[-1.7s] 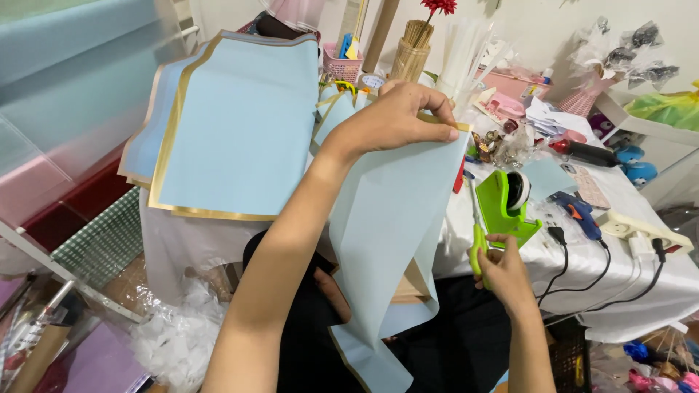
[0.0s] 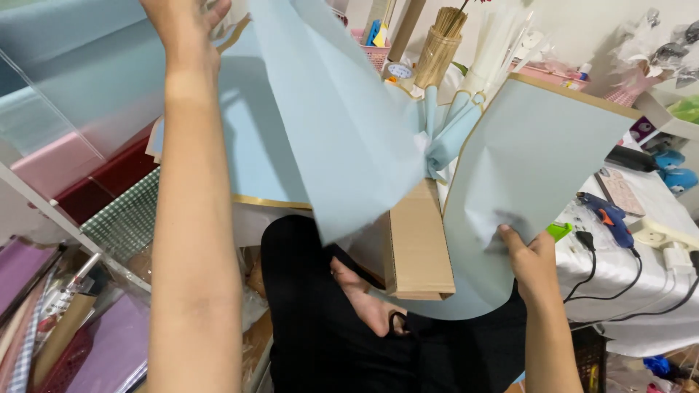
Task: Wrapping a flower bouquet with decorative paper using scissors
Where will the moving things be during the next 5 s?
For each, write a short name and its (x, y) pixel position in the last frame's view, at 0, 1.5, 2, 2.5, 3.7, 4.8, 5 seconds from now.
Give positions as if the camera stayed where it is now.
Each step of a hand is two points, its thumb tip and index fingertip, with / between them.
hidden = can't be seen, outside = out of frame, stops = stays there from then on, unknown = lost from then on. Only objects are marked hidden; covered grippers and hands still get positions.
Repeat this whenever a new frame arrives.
long blue gold-edged wrapping sheet: hidden (309, 120) (313, 107) (306, 135) stops
small blue gold-edged wrapping sheet: (530, 175) hidden hidden (534, 173) (517, 319) (489, 262) (479, 248)

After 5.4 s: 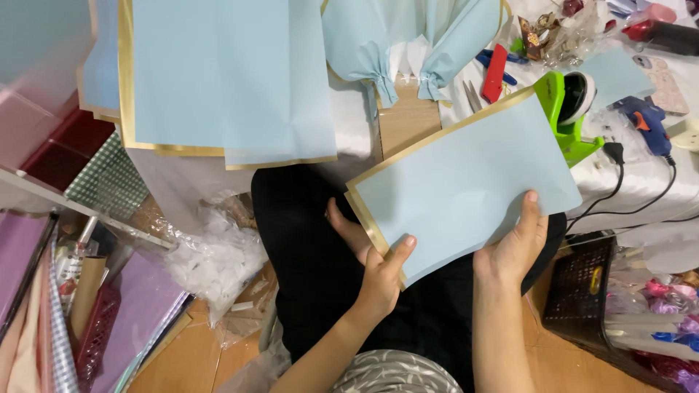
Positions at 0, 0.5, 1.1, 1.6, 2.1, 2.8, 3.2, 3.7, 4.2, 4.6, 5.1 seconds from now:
green-handled scissors: (472, 98) (472, 98) (472, 98) (472, 98) (472, 98) (472, 98) (472, 98) (489, 132) (518, 203) (487, 303) (518, 251)
small blue gold-edged wrapping sheet: (461, 186) (459, 188) (428, 192) (430, 231) (439, 220) (431, 162) (369, 163) (362, 165) (362, 162) (368, 160) (385, 167)
left hand: (426, 235)/(411, 221) (417, 225)/(407, 218) (368, 212)/(377, 220) (359, 231)/(374, 219) (349, 220)/(363, 219) (341, 173)/(343, 162) (305, 184)/(293, 170) (299, 190)/(302, 197) (299, 193)/(307, 198) (305, 198)/(309, 188) (312, 199)/(317, 190)
right hand: (538, 187)/(536, 185) (528, 189)/(528, 187) (548, 220)/(537, 233) (508, 239)/(500, 215) (507, 237)/(514, 221) (484, 179)/(502, 162) (523, 148)/(524, 137) (486, 163)/(506, 144) (506, 252)/(494, 222) (540, 360)/(458, 319) (587, 312)/(486, 277)

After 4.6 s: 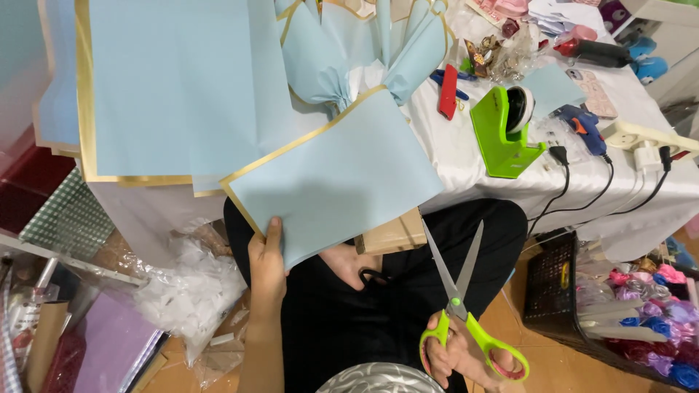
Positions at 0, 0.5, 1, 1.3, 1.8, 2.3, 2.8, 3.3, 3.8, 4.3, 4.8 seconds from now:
green-handled scissors: (457, 305) (482, 247) (482, 239) (477, 240) (472, 260) (485, 255) (476, 247) (476, 249) (493, 252) (472, 254) (484, 252)
small blue gold-edged wrapping sheet: (333, 178) (349, 183) (354, 186) (348, 185) (344, 195) (369, 211) (367, 208) (368, 218) (386, 225) (362, 225) (379, 247)
left hand: (273, 218)/(278, 209) (280, 219)/(286, 210) (280, 223)/(284, 209) (274, 220)/(276, 206) (266, 222)/(271, 211) (291, 229)/(299, 219) (287, 227)/(293, 215) (287, 230)/(297, 224) (300, 236)/(311, 229) (280, 233)/(290, 221) (291, 240)/(302, 229)
right hand: (504, 352)/(430, 324) (538, 301)/(449, 279) (541, 293)/(459, 278) (531, 296)/(464, 283) (524, 316)/(464, 299) (531, 307)/(453, 280) (524, 287)/(464, 266) (520, 304)/(467, 290) (529, 287)/(472, 266) (503, 289)/(473, 297) (507, 284)/(467, 254)

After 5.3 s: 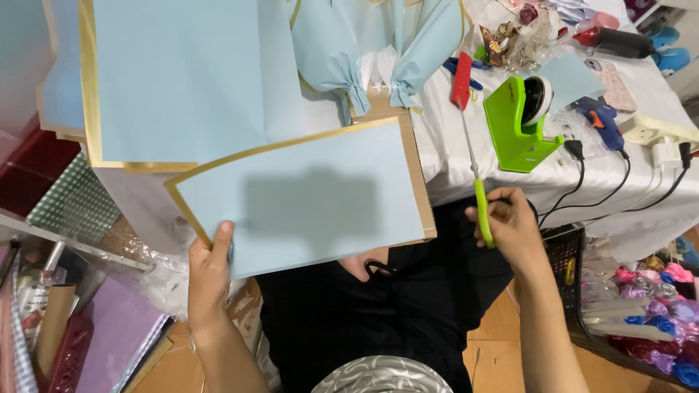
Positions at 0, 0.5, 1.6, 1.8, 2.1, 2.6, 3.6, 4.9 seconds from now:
green-handled scissors: (477, 183) (451, 134) (463, 154) stops
small blue gold-edged wrapping sheet: (306, 196) (302, 173) (292, 173) (283, 170) (281, 163) (302, 163) (494, 190) (439, 263)
small blue gold-edged wrapping sheet: hidden hidden (531, 115) (527, 133) (544, 119) (472, 119) (478, 132) (478, 132)
left hand: (234, 213)/(243, 239) (227, 208)/(241, 220) (226, 213)/(237, 215) (217, 214)/(228, 211) (214, 216)/(226, 210) (240, 214)/(245, 201) (483, 306)/(485, 263) (368, 270)/(366, 294)
right hand: (469, 210)/(488, 198) (454, 149)/(449, 148) (606, 119)/(609, 103) (609, 159)/(623, 142) (587, 181)/(596, 168) (487, 163)/(481, 158) (561, 279)/(559, 247) (514, 277)/(513, 277)

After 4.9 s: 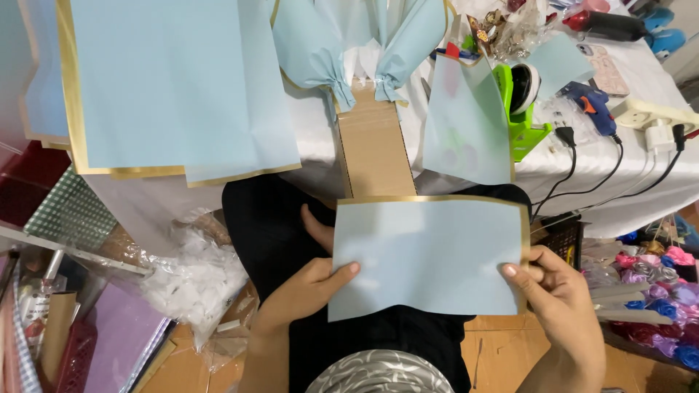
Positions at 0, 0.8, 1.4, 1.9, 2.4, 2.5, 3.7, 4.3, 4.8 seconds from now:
small blue gold-edged wrapping sheet: (429, 257) (439, 249) (410, 267) (437, 235) (405, 254) (409, 265) (395, 259) (395, 259) (405, 253)
left hand: (358, 267)/(357, 291) (378, 256)/(378, 230) (385, 261)/(392, 232) (374, 259)/(382, 228) (388, 256)/(400, 241) (387, 253)/(399, 245) (396, 262)/(403, 244) (393, 260)/(402, 247) (397, 264)/(405, 259)
right hand: (505, 268)/(504, 268) (512, 270)/(503, 241) (458, 265)/(454, 264) (516, 243)/(510, 240) (434, 308)/(440, 307) (439, 307)/(449, 332) (417, 271)/(428, 283) (413, 268)/(428, 281) (400, 289)/(399, 266)

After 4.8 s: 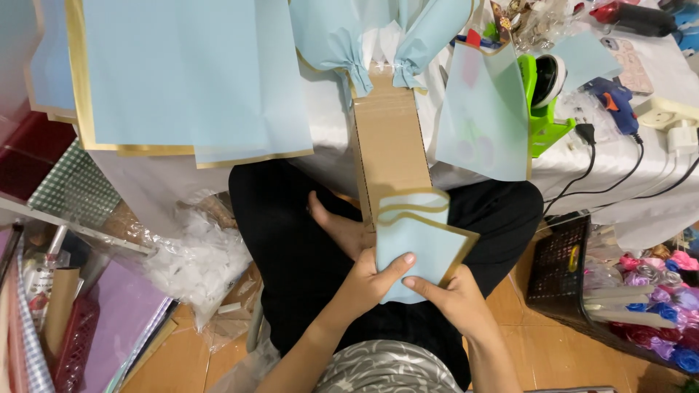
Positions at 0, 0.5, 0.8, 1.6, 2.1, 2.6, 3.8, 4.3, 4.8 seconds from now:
small blue gold-edged wrapping sheet: (417, 245) (462, 231) (476, 224) (475, 222) (472, 220) (465, 218) (458, 221) (460, 219) (410, 193)
left hand: (411, 255)/(418, 250) (414, 256)/(405, 269) (416, 259)/(410, 268) (422, 268)/(410, 277) (426, 267)/(408, 277) (413, 256)/(394, 265) (412, 260)/(393, 269) (410, 261)/(395, 270) (360, 231)/(355, 246)
right hand: (410, 280)/(409, 257) (425, 270)/(433, 244) (430, 267)/(436, 250) (435, 276)/(438, 254) (433, 264)/(443, 242) (489, 262)/(517, 229) (462, 273)/(453, 276) (451, 272)/(449, 263) (508, 200)/(514, 181)

